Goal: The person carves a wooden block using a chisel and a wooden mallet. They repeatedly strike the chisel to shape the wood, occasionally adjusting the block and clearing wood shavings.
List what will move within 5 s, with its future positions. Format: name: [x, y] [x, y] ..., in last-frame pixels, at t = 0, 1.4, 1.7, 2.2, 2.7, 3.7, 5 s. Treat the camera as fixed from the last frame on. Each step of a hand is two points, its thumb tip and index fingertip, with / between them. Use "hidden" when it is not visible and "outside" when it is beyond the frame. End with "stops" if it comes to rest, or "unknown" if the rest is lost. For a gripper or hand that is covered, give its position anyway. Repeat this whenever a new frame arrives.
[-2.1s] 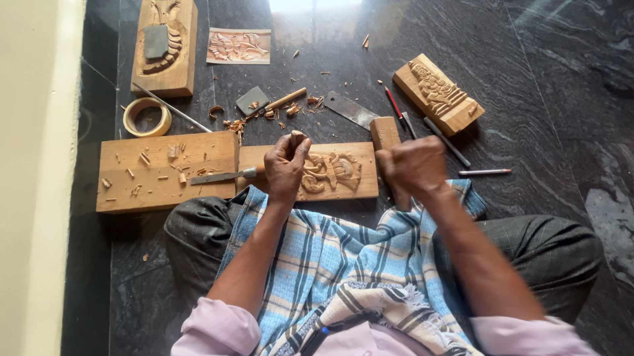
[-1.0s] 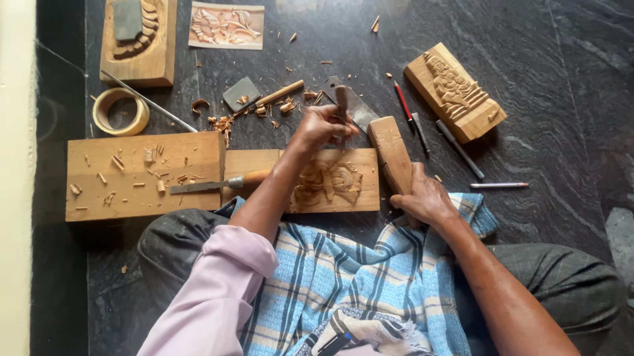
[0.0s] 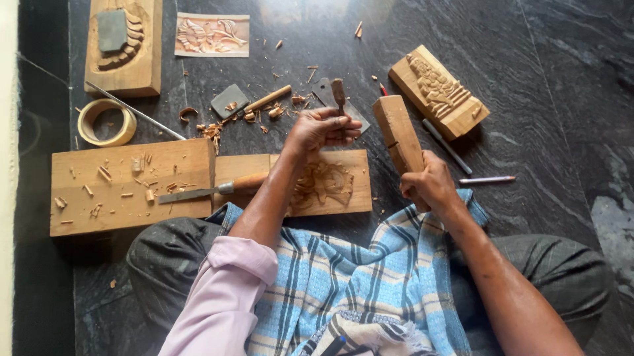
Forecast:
wooden mallet: [401, 143] [411, 78] [404, 86] [423, 82] [413, 67] [429, 66] [412, 81]
small all-metal chisel: [341, 109] [353, 126] [353, 128] [347, 121] [347, 128] [352, 131] [354, 134]
left hand: [343, 115]/[349, 115] [352, 140]/[357, 133] [353, 143]/[357, 138] [349, 138]/[353, 132] [350, 143]/[353, 136] [354, 146]/[358, 138] [355, 149]/[359, 144]
right hand: [404, 180]/[409, 162] [417, 127]/[428, 77] [415, 127]/[419, 75] [417, 128]/[436, 75] [412, 114]/[424, 62] [429, 104]/[444, 56] [421, 126]/[423, 79]

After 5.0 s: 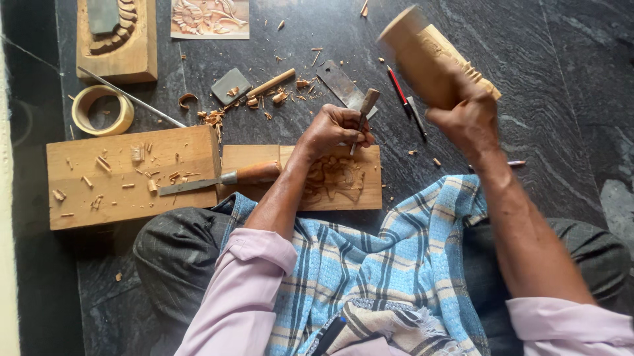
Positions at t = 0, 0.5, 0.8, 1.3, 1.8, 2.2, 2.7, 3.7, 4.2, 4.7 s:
wooden mallet: [424, 64] [440, 59] [405, 88] [437, 62] [430, 62] [428, 66] [404, 83] [425, 69] [416, 77] [447, 105]
small all-metal chisel: [362, 121] [356, 120] [360, 123] [349, 110] [361, 122] [359, 123] [361, 123] [360, 123] [364, 127] [381, 138]
left hand: [362, 136]/[367, 131] [359, 133]/[363, 126] [362, 136]/[366, 130] [356, 125]/[358, 117] [365, 136]/[365, 130] [363, 137]/[364, 130] [363, 139]/[365, 133] [363, 136]/[366, 128] [364, 143]/[370, 135] [374, 155]/[381, 150]
right hand: [431, 112]/[436, 62] [443, 104]/[464, 48] [432, 111]/[429, 64] [440, 105]/[459, 54] [442, 107]/[456, 50] [440, 111]/[455, 55] [429, 104]/[428, 60] [440, 111]/[449, 57] [434, 117]/[434, 70] [446, 156]/[464, 101]

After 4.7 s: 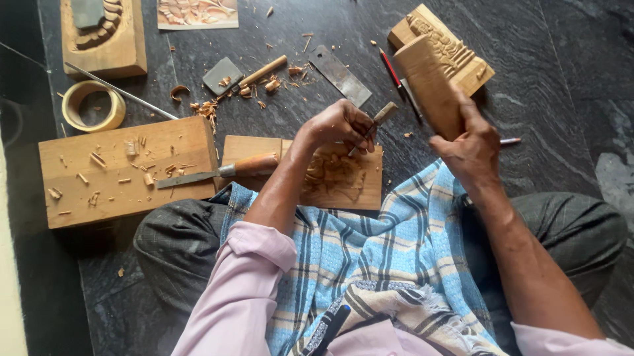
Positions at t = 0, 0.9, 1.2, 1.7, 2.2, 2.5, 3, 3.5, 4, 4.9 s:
wooden mallet: [434, 91] [440, 96] [422, 91] [435, 91] [449, 97] [438, 133] [453, 128] [400, 136] [392, 120] [392, 121]
small all-metal chisel: [371, 129] [364, 123] [364, 122] [363, 100] [373, 128] [380, 138] [381, 81] [288, 34] [255, 111] [299, 109]
left hand: [365, 146]/[371, 140] [361, 139]/[366, 134] [362, 139]/[366, 133] [361, 126]/[369, 115] [367, 144]/[373, 139] [367, 154]/[377, 150] [367, 118]/[378, 112] [289, 62]/[298, 58] [266, 112]/[275, 120] [305, 125]/[309, 104]
right hand: [436, 142]/[450, 86] [436, 140]/[460, 87] [427, 138]/[438, 85] [433, 138]/[453, 85] [443, 142]/[471, 92] [433, 176]/[464, 128] [433, 171]/[461, 129] [391, 166]/[402, 136] [383, 144]/[394, 119] [359, 143]/[358, 135]

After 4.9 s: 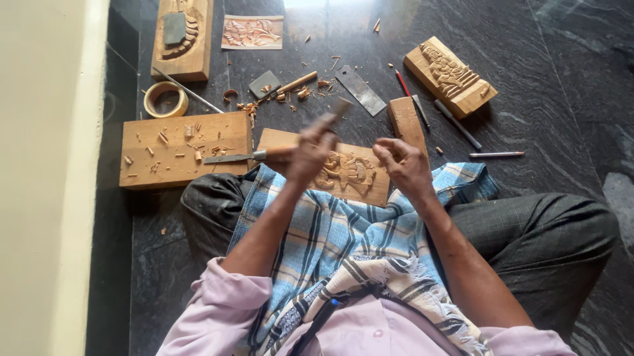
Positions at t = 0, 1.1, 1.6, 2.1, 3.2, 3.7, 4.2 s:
wooden plank with floral carving: [323, 168] [323, 165] [317, 153] [317, 144] stops
flat chisel with wooden handle: [258, 155] [258, 155] [258, 155] [258, 155] [241, 74] [257, 109] [361, 33]
left hand: [334, 134]/[338, 118] [347, 198]/[337, 134] [343, 185]/[323, 123] [340, 171]/[321, 108] [261, 85]/[257, 67] [176, 78]/[227, 62] [365, 20]/[365, 18]
right hand: [379, 152]/[378, 147] [433, 135]/[445, 134] [417, 142]/[422, 140] [412, 138]/[421, 131] [401, 157]/[425, 139] [403, 160]/[425, 143] [407, 161]/[424, 141]

